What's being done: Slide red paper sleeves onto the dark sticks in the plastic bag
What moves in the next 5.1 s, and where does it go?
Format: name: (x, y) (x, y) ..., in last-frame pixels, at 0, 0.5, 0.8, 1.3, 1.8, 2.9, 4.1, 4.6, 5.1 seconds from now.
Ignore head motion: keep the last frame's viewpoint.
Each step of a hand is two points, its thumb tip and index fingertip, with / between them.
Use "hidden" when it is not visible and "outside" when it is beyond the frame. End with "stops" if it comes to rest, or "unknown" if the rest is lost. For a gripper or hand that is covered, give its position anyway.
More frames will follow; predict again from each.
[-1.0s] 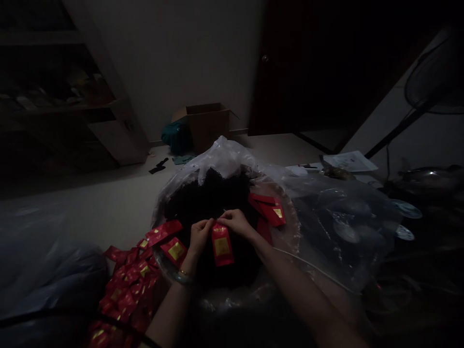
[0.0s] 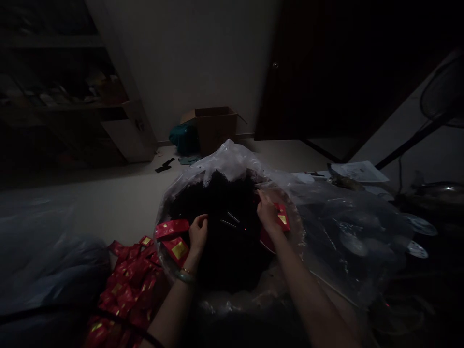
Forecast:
red packet with gold label: (271, 213) (224, 217) (221, 228) (221, 225) (219, 227) (222, 229) (205, 229) stops
right hand: (261, 203)/(256, 192) (232, 209)/(227, 202) (226, 215)/(225, 216) (224, 218)/(225, 221) (219, 227)/(220, 231) (219, 230)/(217, 242) (218, 220)/(219, 200) (212, 229)/(208, 211) (214, 232)/(208, 215)

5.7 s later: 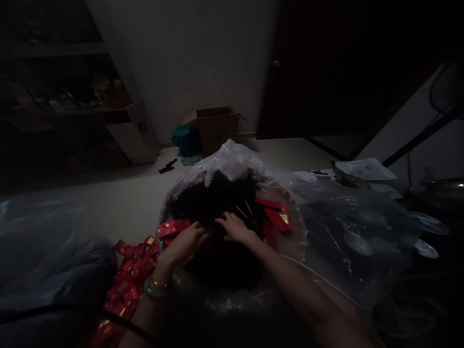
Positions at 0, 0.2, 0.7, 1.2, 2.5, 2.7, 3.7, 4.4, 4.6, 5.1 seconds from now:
red packet with gold label: (204, 238) (208, 237) (211, 234) (209, 232) (213, 222) (212, 223) (214, 225) (216, 226) (216, 229) (207, 226)
left hand: (207, 235)/(208, 240) (206, 226)/(207, 237) (205, 228)/(211, 221) (197, 236)/(208, 221) (213, 229)/(217, 222) (211, 230)/(215, 224) (219, 235)/(213, 212) (218, 230)/(213, 214) (218, 229)/(215, 217) (212, 227)/(204, 221)
right hand: (226, 241)/(216, 222) (228, 263)/(214, 225) (227, 241)/(217, 220) (222, 238)/(218, 210) (216, 213)/(211, 202) (217, 210)/(211, 202) (219, 222)/(215, 221) (217, 219)/(218, 220) (214, 227)/(216, 225) (224, 218)/(217, 208)

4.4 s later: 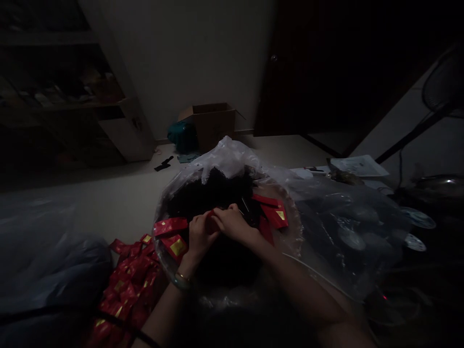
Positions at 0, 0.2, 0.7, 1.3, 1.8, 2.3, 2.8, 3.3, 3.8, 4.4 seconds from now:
left hand: (215, 227)/(210, 212) (214, 227)/(211, 215) (208, 224)/(200, 219) (209, 224)/(199, 219) (215, 219)/(206, 214) (214, 221)/(203, 214) (214, 224)/(201, 217) (216, 223)/(202, 218) (220, 225)/(207, 219) (212, 225)/(203, 218)
right hand: (213, 217)/(214, 218) (210, 224)/(212, 222) (220, 215)/(213, 205) (222, 221)/(216, 217) (215, 214)/(207, 203) (221, 204)/(215, 202) (215, 227)/(209, 222) (218, 212)/(213, 201) (220, 213)/(215, 214) (207, 228)/(206, 213)

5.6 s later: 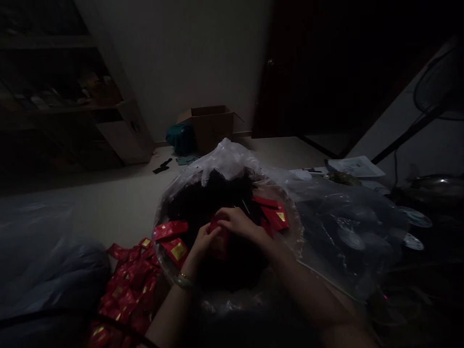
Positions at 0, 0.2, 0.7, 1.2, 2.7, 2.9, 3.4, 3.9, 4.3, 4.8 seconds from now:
red packet with gold label: (218, 237) (217, 238) (219, 230) (221, 234) (220, 231) (222, 229) (221, 227) (223, 227) (224, 234) (224, 241)
left hand: (221, 227)/(222, 226) (216, 222)/(220, 224) (216, 226)/(211, 221) (223, 233)/(221, 225) (212, 234)/(217, 233) (213, 233)/(219, 229) (215, 231)/(219, 226) (218, 230)/(220, 222) (220, 225)/(220, 218) (230, 228)/(230, 227)
right hand: (219, 223)/(213, 220) (219, 222)/(212, 211) (220, 225)/(218, 219) (225, 232)/(227, 231) (229, 228)/(227, 225) (227, 229)/(228, 228) (225, 226)/(225, 228) (228, 225)/(229, 226) (226, 222)/(225, 218) (223, 223)/(225, 225)

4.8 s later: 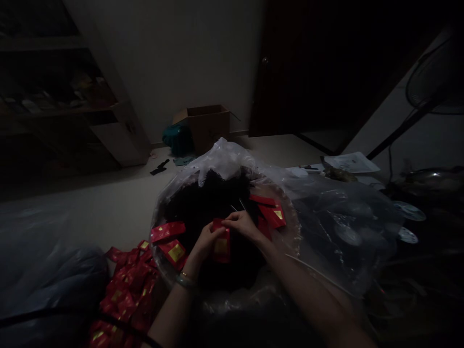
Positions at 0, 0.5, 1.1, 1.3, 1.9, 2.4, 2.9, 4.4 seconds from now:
black corded handheld heat sealer: (241, 209) (242, 211) (243, 204) (229, 216) (222, 221) (223, 220) (224, 219) (239, 208)
left hand: (227, 228)/(227, 227) (226, 228)/(225, 224) (227, 229)/(225, 225) (228, 231)/(226, 229) (232, 239)/(228, 231) (232, 241)/(231, 237) (231, 237)/(229, 234) (222, 225)/(221, 226)
right hand: (221, 223)/(223, 225) (243, 214)/(249, 203) (240, 213)/(242, 202) (229, 226)/(225, 216) (224, 227)/(222, 227) (225, 226)/(223, 226) (225, 225)/(223, 223) (235, 213)/(238, 209)

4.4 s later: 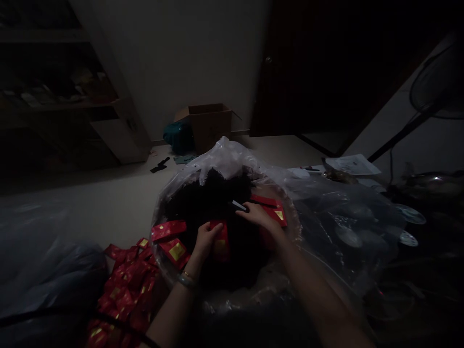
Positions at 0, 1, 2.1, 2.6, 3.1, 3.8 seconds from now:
red packet with gold label: (220, 242) (224, 244) (156, 220) stops
red packet with gold label: (274, 215) (274, 215) (268, 213) (225, 226) (219, 219) (212, 217)
left hand: (223, 224)/(222, 225) (219, 221)/(220, 230) (220, 222)/(223, 222) (217, 220)/(215, 216) (216, 222)/(212, 217) (209, 219)/(206, 213)
right hand: (236, 213)/(239, 208) (220, 221)/(221, 223) (263, 214)/(263, 210) (229, 223)/(224, 212) (229, 213)/(224, 203) (221, 209)/(217, 200)

